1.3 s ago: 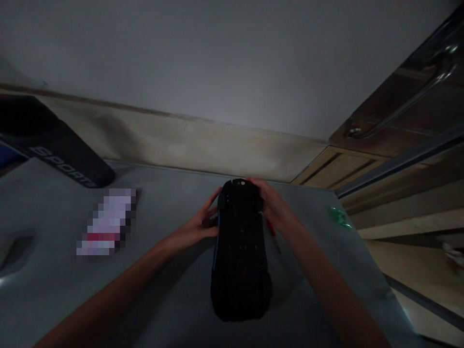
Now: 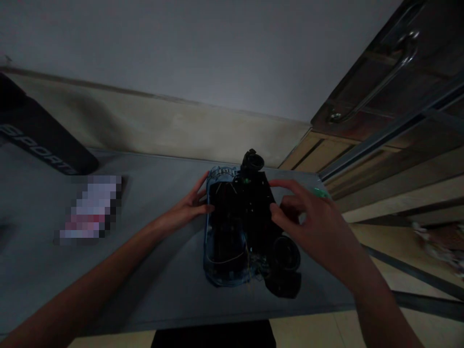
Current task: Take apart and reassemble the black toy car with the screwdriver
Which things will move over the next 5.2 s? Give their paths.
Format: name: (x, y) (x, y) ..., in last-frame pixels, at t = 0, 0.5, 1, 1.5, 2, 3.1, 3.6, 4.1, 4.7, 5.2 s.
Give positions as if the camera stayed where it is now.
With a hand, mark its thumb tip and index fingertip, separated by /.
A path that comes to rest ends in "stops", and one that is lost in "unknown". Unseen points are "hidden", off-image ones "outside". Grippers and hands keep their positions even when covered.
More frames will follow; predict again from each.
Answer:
black toy car chassis: (264, 220) (277, 222) stops
right hand: (267, 205)/(261, 188) (289, 211)/(284, 201) (288, 211)/(282, 203) (289, 213)/(283, 204) (290, 215)/(284, 205) (291, 214)/(287, 204) (289, 215)/(286, 203) stops

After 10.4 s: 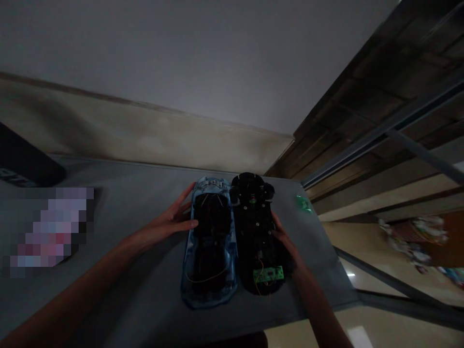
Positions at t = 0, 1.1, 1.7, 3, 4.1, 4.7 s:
black toy car chassis: (257, 233) (260, 233) (272, 247) (218, 248) (212, 239) (213, 238)
right hand: (269, 229)/(264, 211) (269, 230)/(263, 212) (283, 237)/(262, 233) (210, 233)/(231, 200) (221, 219)/(226, 203) (238, 228)/(237, 231)

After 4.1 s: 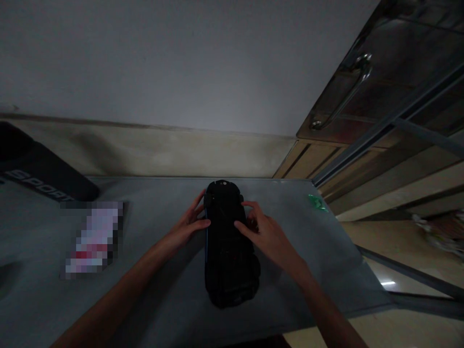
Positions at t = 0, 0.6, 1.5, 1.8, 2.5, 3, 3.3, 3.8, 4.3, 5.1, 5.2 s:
right hand: (235, 221)/(238, 206) (252, 230)/(252, 233) (253, 230)/(251, 237) (255, 231)/(250, 237) (248, 222)/(246, 225) (246, 225)/(244, 226) (246, 224)/(243, 226) stops

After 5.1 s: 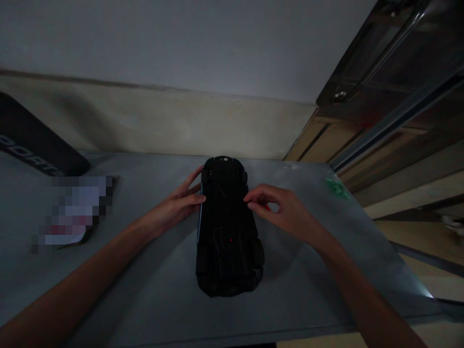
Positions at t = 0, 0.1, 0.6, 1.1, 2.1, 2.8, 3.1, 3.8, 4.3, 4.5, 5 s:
red-handled screwdriver: (267, 210) (267, 210) (267, 210) (267, 210) (267, 210) (267, 210) (267, 210) (267, 210) (267, 210) (267, 210) (261, 201)
right hand: (247, 203)/(243, 203) (248, 203)/(243, 203) (257, 204)/(256, 202) (284, 210)/(285, 212) (274, 208)/(275, 212) (205, 210)/(207, 214) (203, 207)/(203, 209) (206, 204)/(204, 208) (253, 188)/(251, 186) (257, 199)/(253, 195) (254, 193)/(249, 195)

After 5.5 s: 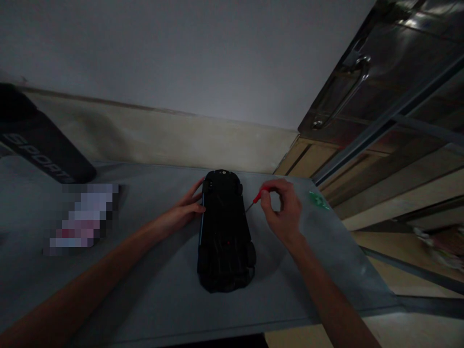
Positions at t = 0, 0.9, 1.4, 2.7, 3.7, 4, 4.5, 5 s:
right hand: (262, 191)/(261, 189) (255, 194)/(246, 192) (257, 195)/(243, 183) (250, 194)/(243, 193) (253, 199)/(240, 185) (248, 199)/(240, 193) (250, 198)/(243, 194) (251, 199)/(245, 195)

